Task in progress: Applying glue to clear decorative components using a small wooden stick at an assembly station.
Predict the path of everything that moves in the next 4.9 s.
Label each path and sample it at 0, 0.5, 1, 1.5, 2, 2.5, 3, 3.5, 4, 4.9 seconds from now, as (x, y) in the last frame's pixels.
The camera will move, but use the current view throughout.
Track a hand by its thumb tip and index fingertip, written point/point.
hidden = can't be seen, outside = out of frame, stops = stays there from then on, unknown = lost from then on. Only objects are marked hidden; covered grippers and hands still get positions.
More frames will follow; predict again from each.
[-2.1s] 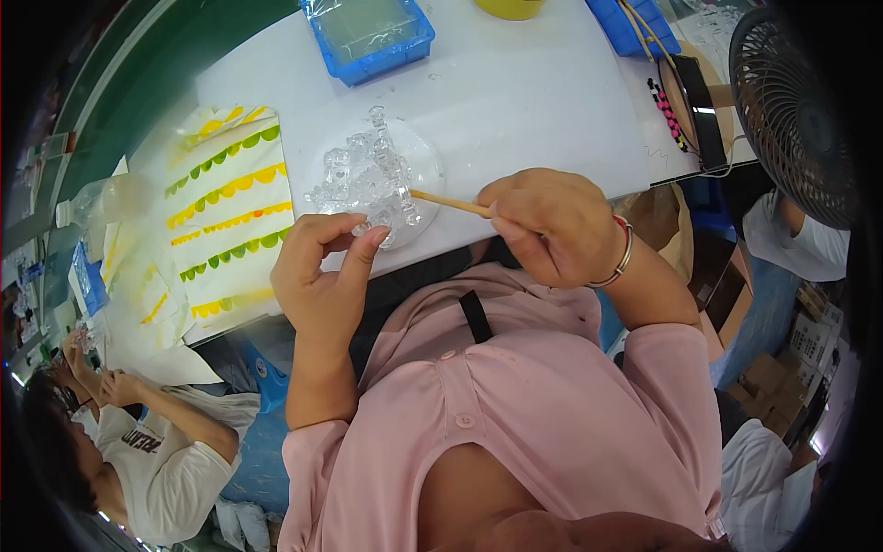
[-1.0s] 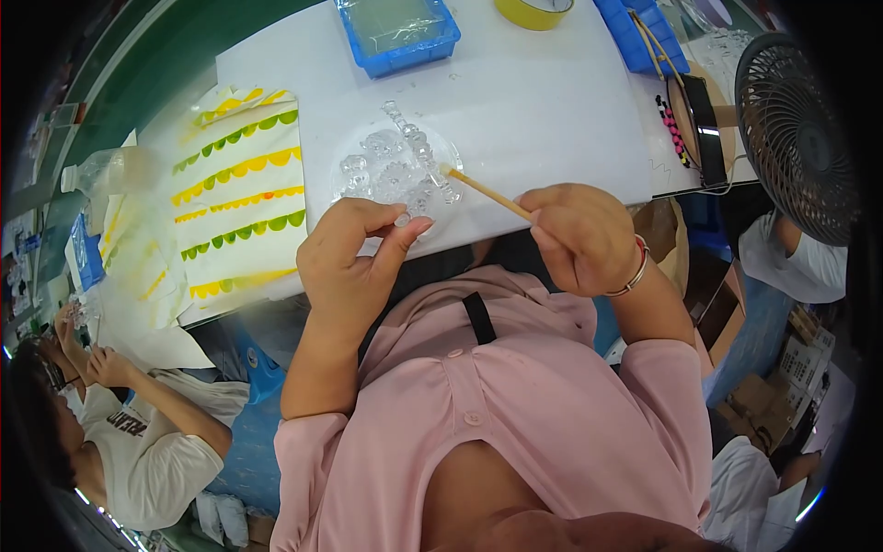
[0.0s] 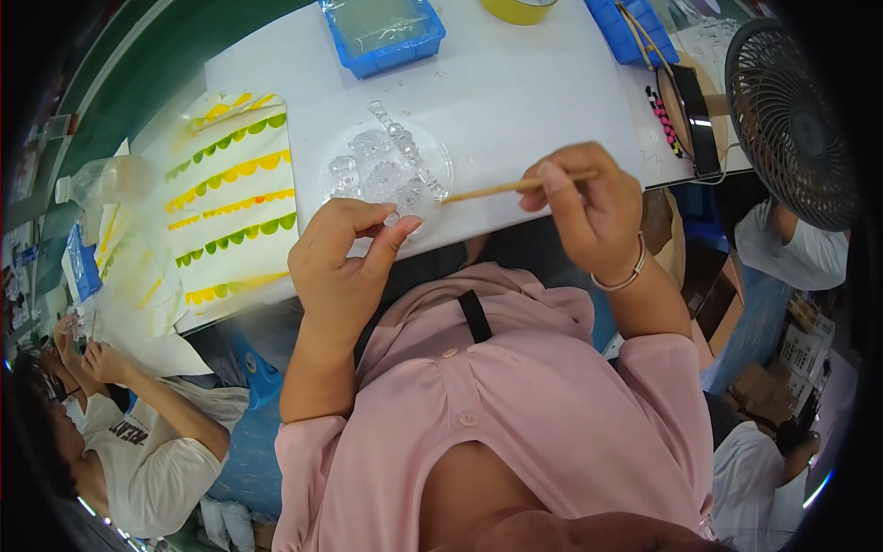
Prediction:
clear ornament on round base: (385, 168) (393, 169) (403, 172) (432, 144) (148, 25) outside hidden hidden hidden hidden
wooden glue brush: (519, 185) (506, 208) (486, 98) (596, 144) (513, 165) (495, 134) (509, 110) (498, 102) (503, 102) (508, 105)
left hand: (409, 220)/(385, 211) (400, 222)/(374, 210) (344, 189)/(326, 145) (361, 186)/(374, 142) (142, 47)/(132, 43) outside (391, 238)/(367, 245) (416, 218)/(407, 209) (418, 213)/(410, 194) (429, 243)/(416, 236)
right hand: (544, 173)/(540, 173) (528, 203)/(529, 204) (495, 90)/(499, 88) (662, 135)/(645, 127) (524, 234)/(520, 228) (510, 203)/(500, 192) (510, 193)/(505, 172) (498, 185)/(496, 157) (504, 185)/(498, 160) (503, 192)/(498, 169)

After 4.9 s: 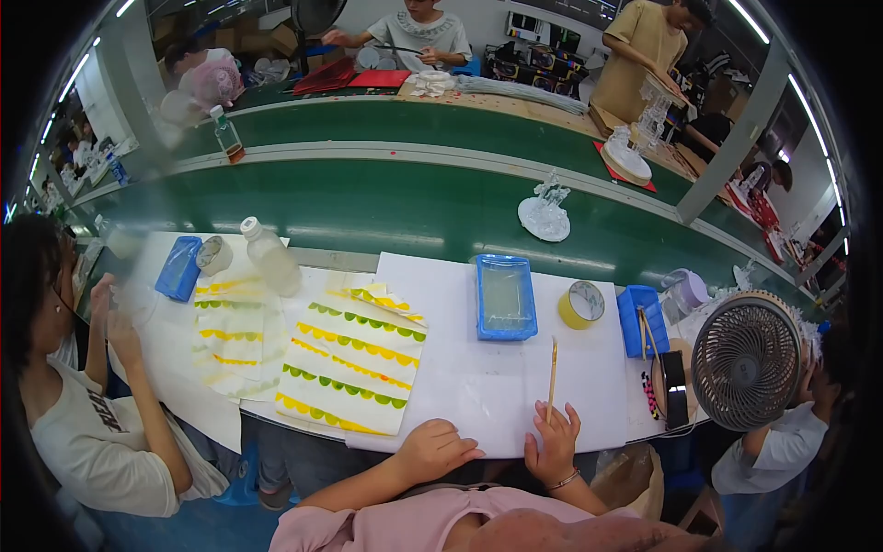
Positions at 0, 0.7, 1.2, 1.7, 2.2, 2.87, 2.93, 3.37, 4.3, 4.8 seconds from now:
wooden glue brush: (552, 381) (541, 385) stops
left hand: (475, 454)/(471, 446) (477, 449)/(470, 447) (481, 441)/(473, 438) (480, 440)/(472, 439) (478, 438)/(479, 433) (461, 438)/(482, 434) stops

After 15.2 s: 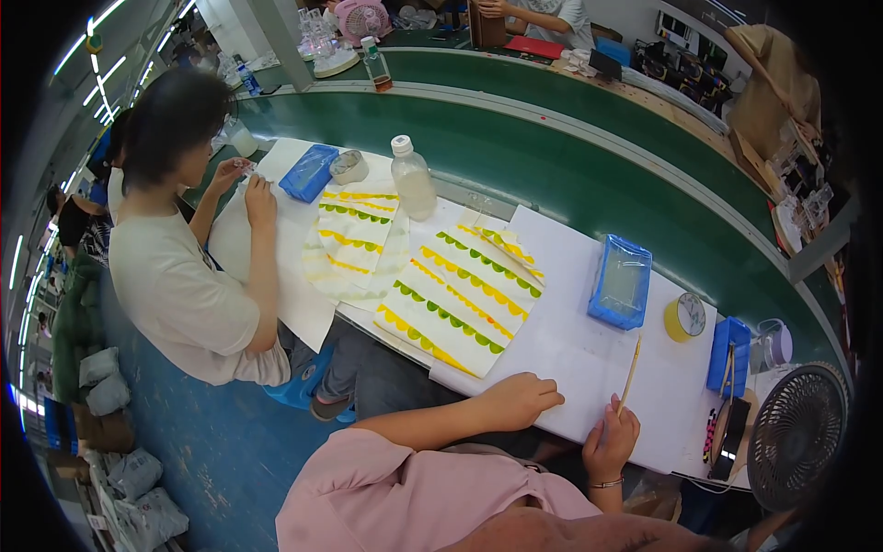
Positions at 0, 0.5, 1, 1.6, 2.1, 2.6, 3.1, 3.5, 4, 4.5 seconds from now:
wooden glue brush: (629, 377) (628, 377) (628, 376) (621, 379) (615, 379) stops
left hand: (540, 406)/(558, 402) (541, 406)/(555, 403) (539, 406)/(555, 402) (533, 405)/(551, 404) (527, 402)/(546, 403) (535, 411)/(559, 405) (428, 534)/outside (380, 490)/(322, 497) (367, 495)/(367, 522) (384, 490)/(391, 522)

